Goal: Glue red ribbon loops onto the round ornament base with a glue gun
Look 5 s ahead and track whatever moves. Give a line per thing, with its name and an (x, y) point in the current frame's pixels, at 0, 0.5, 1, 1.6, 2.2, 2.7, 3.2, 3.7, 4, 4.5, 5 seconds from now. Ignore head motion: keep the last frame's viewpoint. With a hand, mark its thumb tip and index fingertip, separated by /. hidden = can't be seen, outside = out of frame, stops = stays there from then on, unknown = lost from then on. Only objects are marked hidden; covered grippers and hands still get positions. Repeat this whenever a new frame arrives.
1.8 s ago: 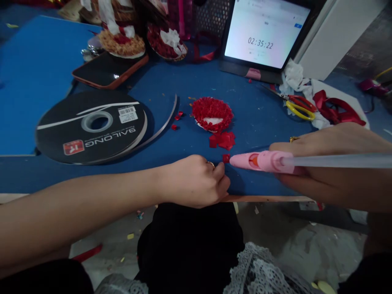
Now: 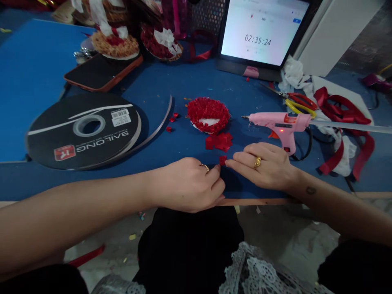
small red ribbon piece: (223, 161) (229, 160) (232, 166) stops
left hand: (226, 195)/(214, 183) (223, 169)/(214, 172) (226, 171)/(226, 169) (220, 177)/(226, 173) (217, 178)/(228, 175) (218, 177)/(226, 176) (220, 178)/(226, 176) (224, 174)/(226, 172) (224, 172)/(228, 173) (223, 168)/(228, 169) (221, 167)/(227, 171)
right hand: (232, 161)/(233, 164) (241, 162)/(236, 164) (247, 165)/(240, 173) (253, 167)/(245, 174) (234, 165)/(235, 163) (236, 166)/(235, 168) (236, 166)/(235, 169) (235, 165)/(236, 167) (234, 164)/(234, 168) (233, 164)/(232, 166) (235, 163)/(235, 167)

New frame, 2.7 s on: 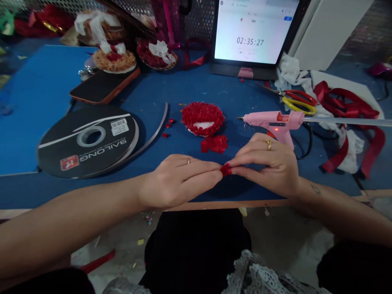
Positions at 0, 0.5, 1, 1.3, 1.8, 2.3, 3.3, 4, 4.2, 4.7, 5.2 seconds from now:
left hand: (211, 180)/(219, 179) (213, 181)/(218, 178) (217, 177)/(218, 175) (218, 175)/(220, 175) (217, 170)/(221, 172) (215, 170)/(220, 173) (217, 165)/(220, 163) (217, 168)/(220, 172) (217, 169)/(218, 174) (218, 167)/(221, 169) (219, 167)/(222, 170)

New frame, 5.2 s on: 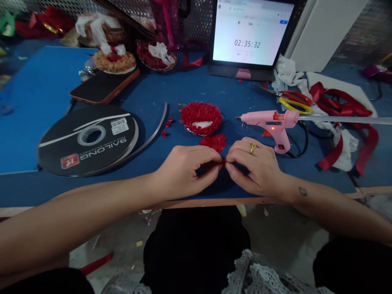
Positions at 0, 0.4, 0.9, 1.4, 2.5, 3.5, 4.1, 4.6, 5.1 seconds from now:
small red ribbon piece: (224, 161) (223, 164) (223, 162) (224, 159) (179, 114) (161, 128) stops
left hand: (217, 164)/(220, 167) (216, 167)/(217, 174) (214, 167)/(214, 174) (218, 163)/(220, 166) (180, 115)/(183, 117) (228, 168)/(223, 165) (229, 165)/(220, 165) (226, 191)/(222, 196) (227, 216)/(191, 214)
right hand: (228, 163)/(227, 167) (227, 167)/(225, 172) (226, 166)/(224, 172) (228, 160)/(231, 167) (230, 153)/(228, 159) (223, 162)/(235, 172) (223, 164)/(231, 172) (228, 154)/(232, 156) (220, 149)/(221, 146)

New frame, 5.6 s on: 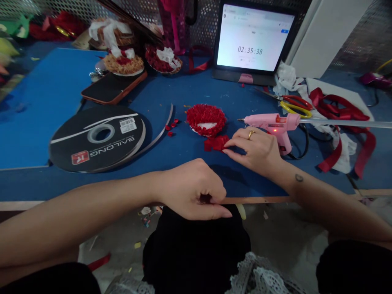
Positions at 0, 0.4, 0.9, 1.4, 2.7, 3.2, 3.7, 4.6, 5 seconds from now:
pink hot glue gun: (275, 125) (275, 125) (275, 125) (275, 125) (276, 125) (278, 139) (282, 160) stops
small red ribbon piece: (224, 143) (227, 142) (226, 152) (224, 152) (235, 160) stops
left hand: (234, 212)/(199, 210) (232, 200)/(208, 205) (223, 164)/(224, 162) (226, 175)/(226, 165) (228, 187)/(232, 176) stops
right hand: (225, 146)/(226, 147) (235, 141)/(233, 146) (240, 146)/(240, 149) (241, 146)/(241, 152) (269, 143)/(274, 131) unknown

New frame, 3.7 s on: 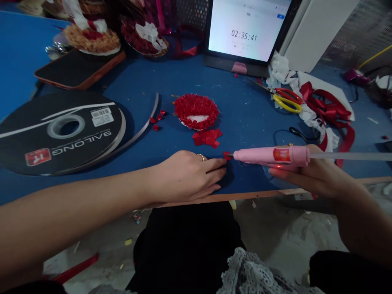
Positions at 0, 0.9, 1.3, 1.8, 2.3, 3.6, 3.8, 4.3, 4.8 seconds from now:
pink hot glue gun: (276, 157) (277, 156) (278, 159) (275, 155) hidden (276, 119) stops
small red ribbon piece: (227, 155) (227, 155) (228, 156) (227, 155) (227, 156) (228, 156) (227, 156) (227, 156) (225, 167)
left hand: (219, 185)/(225, 172) (218, 185)/(225, 172) (218, 185)/(224, 171) (218, 184)/(225, 172) (218, 184)/(223, 173) (218, 185)/(223, 174) (217, 185)/(223, 174) (219, 174)/(218, 170) (218, 169)/(219, 169)
right hand: (271, 170)/(286, 175) (279, 167)/(285, 173) (273, 171)/(290, 174) (273, 172)/(289, 174) unknown

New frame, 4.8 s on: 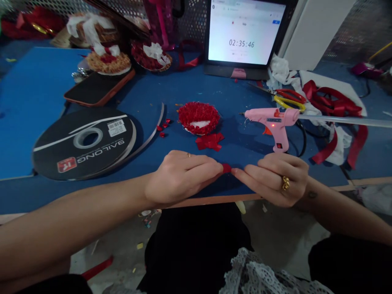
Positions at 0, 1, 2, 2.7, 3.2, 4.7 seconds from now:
small red ribbon piece: (227, 168) (225, 167) (226, 168) (226, 168) (225, 167) (220, 156)
left hand: (220, 170)/(221, 170) (213, 175)/(221, 174) (215, 177)/(221, 175) (218, 173)/(221, 176) (217, 169)/(221, 173) (214, 160)/(216, 163)

